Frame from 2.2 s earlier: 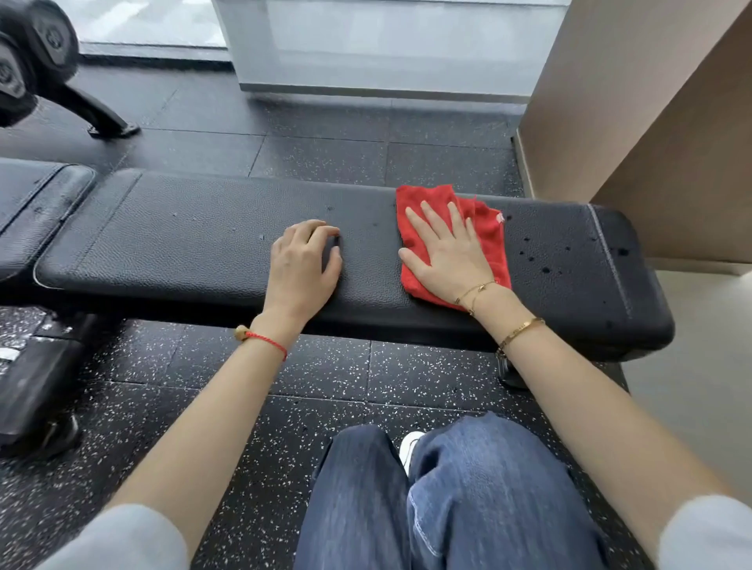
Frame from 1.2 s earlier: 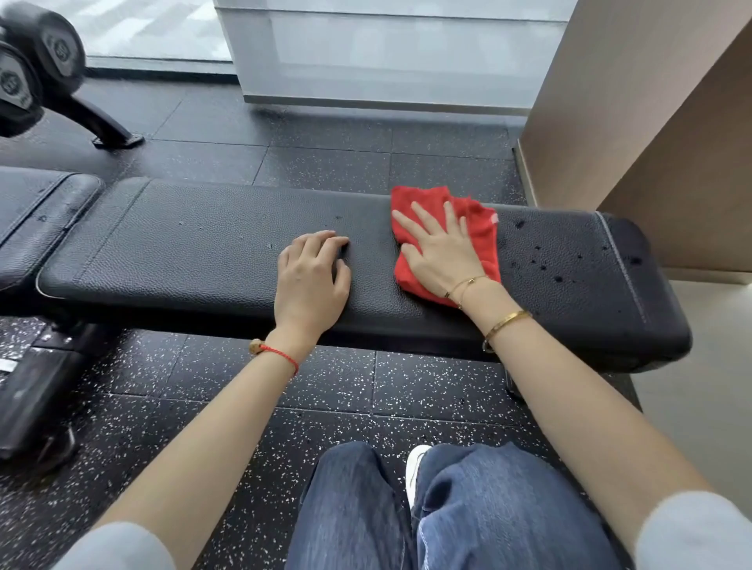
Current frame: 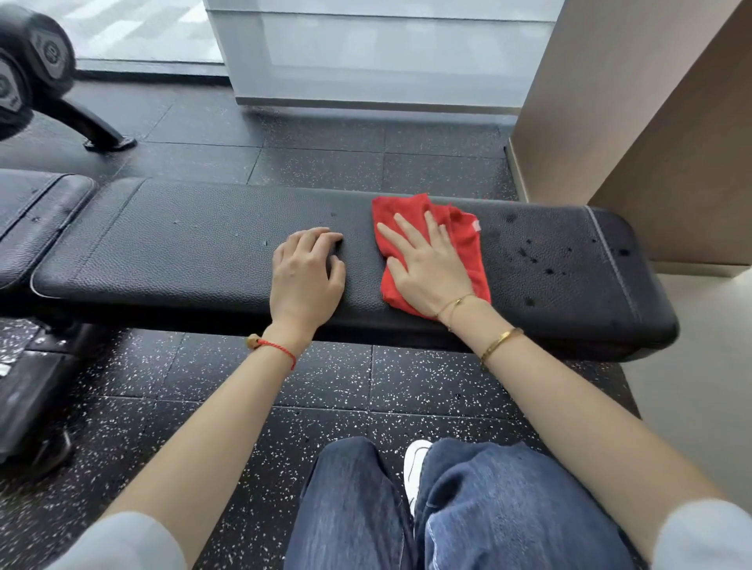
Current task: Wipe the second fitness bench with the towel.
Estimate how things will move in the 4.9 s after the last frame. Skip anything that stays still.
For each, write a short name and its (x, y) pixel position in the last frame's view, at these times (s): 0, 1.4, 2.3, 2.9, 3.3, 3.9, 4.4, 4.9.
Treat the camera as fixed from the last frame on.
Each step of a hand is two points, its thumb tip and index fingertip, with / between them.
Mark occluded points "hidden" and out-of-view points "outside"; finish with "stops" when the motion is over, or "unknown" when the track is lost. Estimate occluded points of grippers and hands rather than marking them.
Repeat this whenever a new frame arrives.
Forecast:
red towel: (430, 255) (445, 247) (490, 262) (554, 258) (612, 262) (594, 244) (569, 293) (589, 302)
left hand: (333, 258)/(335, 240) (333, 258)/(336, 240) (405, 255)/(410, 236) (432, 265)/(435, 251) stops
right hand: (391, 257)/(383, 222) (416, 245)/(404, 213) (455, 261)/(444, 226) (516, 252)/(509, 220) (581, 250)/(576, 222) (563, 229)/(556, 203) (535, 289)/(527, 252) (551, 291)/(548, 253)

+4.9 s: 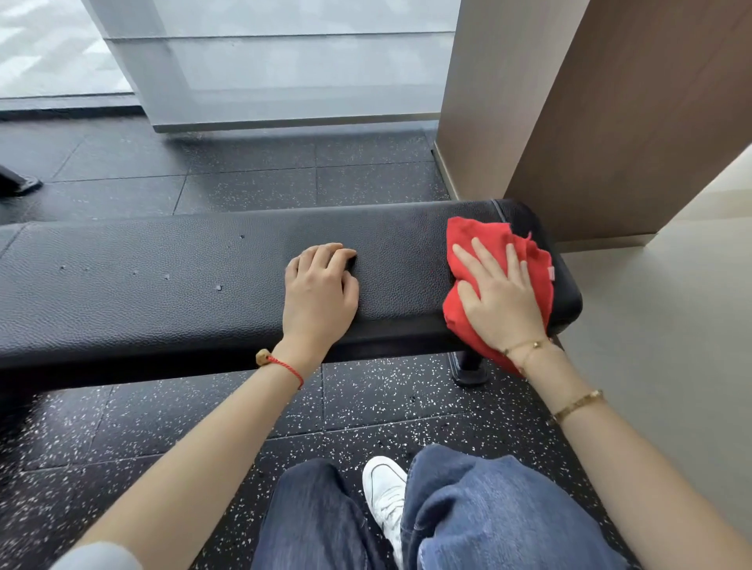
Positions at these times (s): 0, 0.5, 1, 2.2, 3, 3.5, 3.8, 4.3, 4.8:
red towel: (498, 288) (524, 288) (470, 235) (476, 237) (462, 252) (509, 241) (513, 256) (479, 236) (528, 267)
right hand: (464, 283)/(457, 246) (491, 278)/(485, 245) (435, 228)/(427, 201) (444, 226)/(437, 199) (426, 248)/(415, 216) (480, 231)/(473, 204) (483, 249)/(474, 219) (446, 230)/(437, 202) (502, 253)/(498, 224)

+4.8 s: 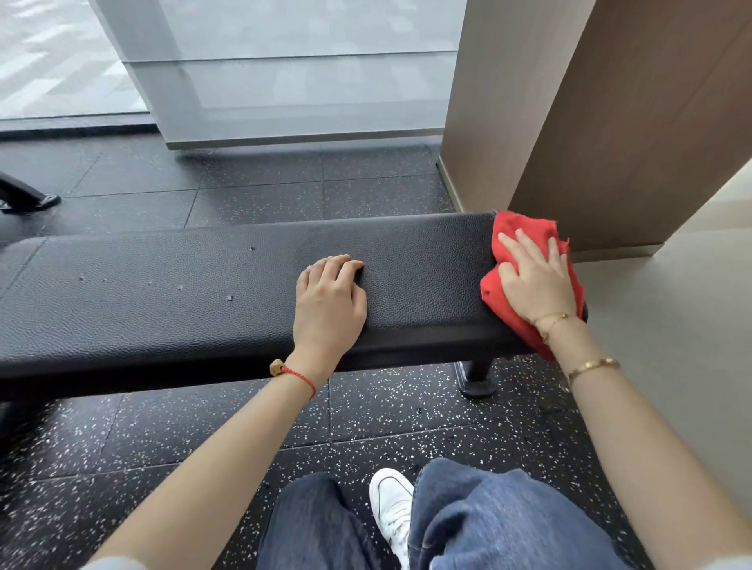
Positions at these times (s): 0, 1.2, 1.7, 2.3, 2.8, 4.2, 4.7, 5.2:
red towel: (531, 277) (444, 256) (397, 282) (279, 276) (269, 257) (309, 267) (300, 292) (290, 274)
left hand: (351, 286)/(354, 268) (319, 285)/(325, 274) (296, 293)/(305, 277) (156, 298)/(157, 282) (159, 297)/(160, 283) (166, 296)/(163, 270) stops
right hand: (506, 264)/(501, 235) (414, 251)/(401, 222) (367, 292)/(347, 257) (244, 290)/(220, 260) (226, 259)/(217, 230) (277, 267)/(266, 234) (270, 290)/(258, 254) (256, 276)/(247, 242)

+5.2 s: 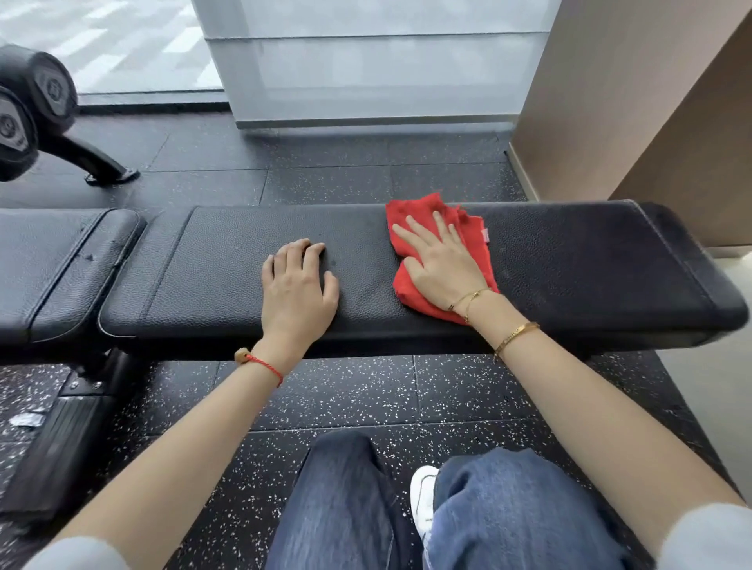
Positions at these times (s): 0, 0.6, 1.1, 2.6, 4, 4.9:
red towel: (441, 256) (434, 241) (395, 234) (267, 270) (417, 275) (497, 250)
left hand: (326, 273)/(317, 249) (327, 272)/(317, 248) (246, 256)/(242, 232) (192, 269)/(194, 253) (318, 257)/(321, 235) (331, 265)/(334, 244)
right hand: (409, 257)/(396, 223) (401, 238)/(393, 205) (360, 231)/(352, 202) (233, 282)/(211, 247) (387, 275)/(370, 240) (467, 240)/(462, 210)

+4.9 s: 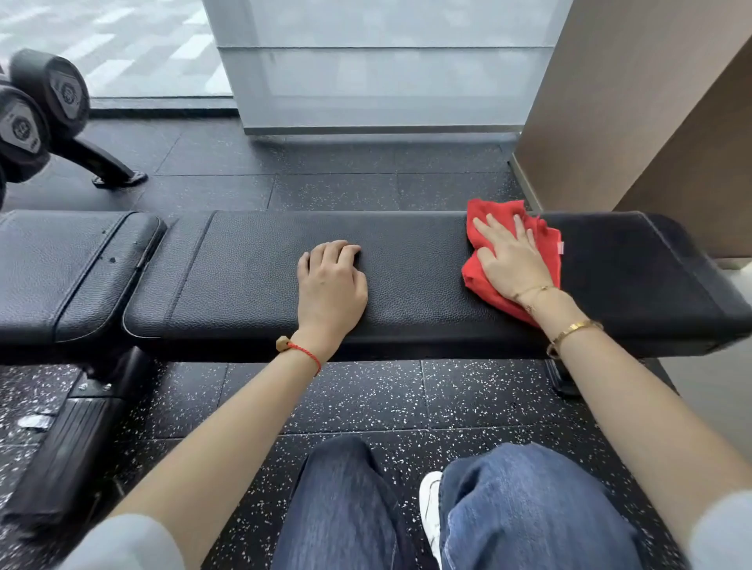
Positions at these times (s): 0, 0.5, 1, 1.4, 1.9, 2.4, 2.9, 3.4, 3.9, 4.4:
red towel: (512, 259) (512, 289) (598, 290) (683, 287) (620, 280) (516, 239) (430, 271) (422, 266) (346, 242) (319, 240)
left hand: (353, 270)/(354, 250) (404, 263)/(405, 242) (491, 271)/(493, 253) (502, 273)/(500, 256) (504, 271)/(501, 255) (436, 272)/(443, 257) (257, 272)/(257, 251) (255, 276)/(253, 257) (252, 271)/(255, 252) (246, 272)/(248, 253)
right hand: (483, 249)/(478, 219) (481, 283)/(469, 248) (569, 275)/(567, 242) (659, 261)/(667, 239) (590, 266)/(582, 236) (485, 231)/(475, 206) (397, 272)/(385, 238) (388, 265)/(375, 232) (313, 250)/(298, 217) (285, 249)/(268, 217)

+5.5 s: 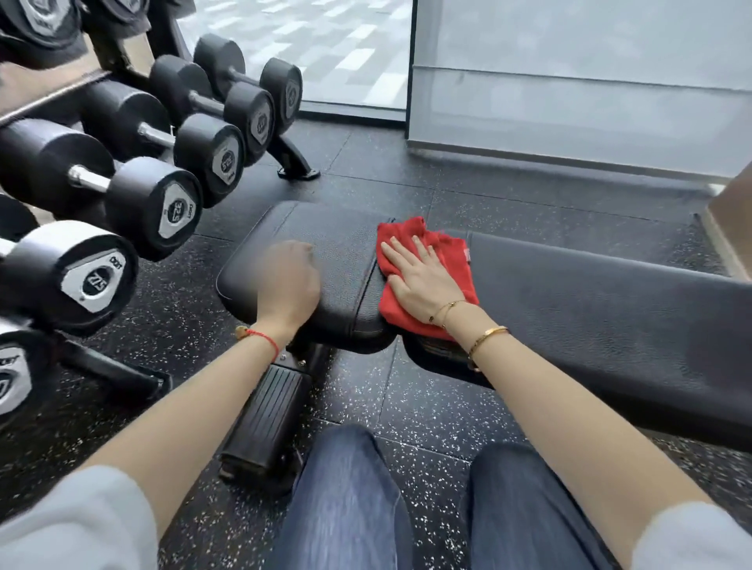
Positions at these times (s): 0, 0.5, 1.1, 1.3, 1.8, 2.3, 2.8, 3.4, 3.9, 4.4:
red towel: (425, 276) (410, 251) (397, 253) (398, 277) (378, 272) (363, 256) (355, 254) (347, 256) (304, 233) (302, 237)
left hand: (308, 269)/(307, 252) (307, 268)/(308, 252) (307, 265)/(310, 251) (309, 266)/(312, 251) (302, 267)/(304, 252) (303, 267)/(304, 252) (302, 269)/(299, 253) (271, 267)/(266, 251) (221, 266)/(222, 253) (211, 277)/(215, 262)
right hand: (391, 274)/(385, 240) (378, 251)/(372, 221) (364, 258)/(354, 226) (367, 289)/(348, 255) (347, 284)/(327, 251) (337, 267)/(316, 236) (325, 265)/(306, 233) (318, 266)/(297, 235) (272, 241)/(255, 217) (269, 243)/(254, 217)

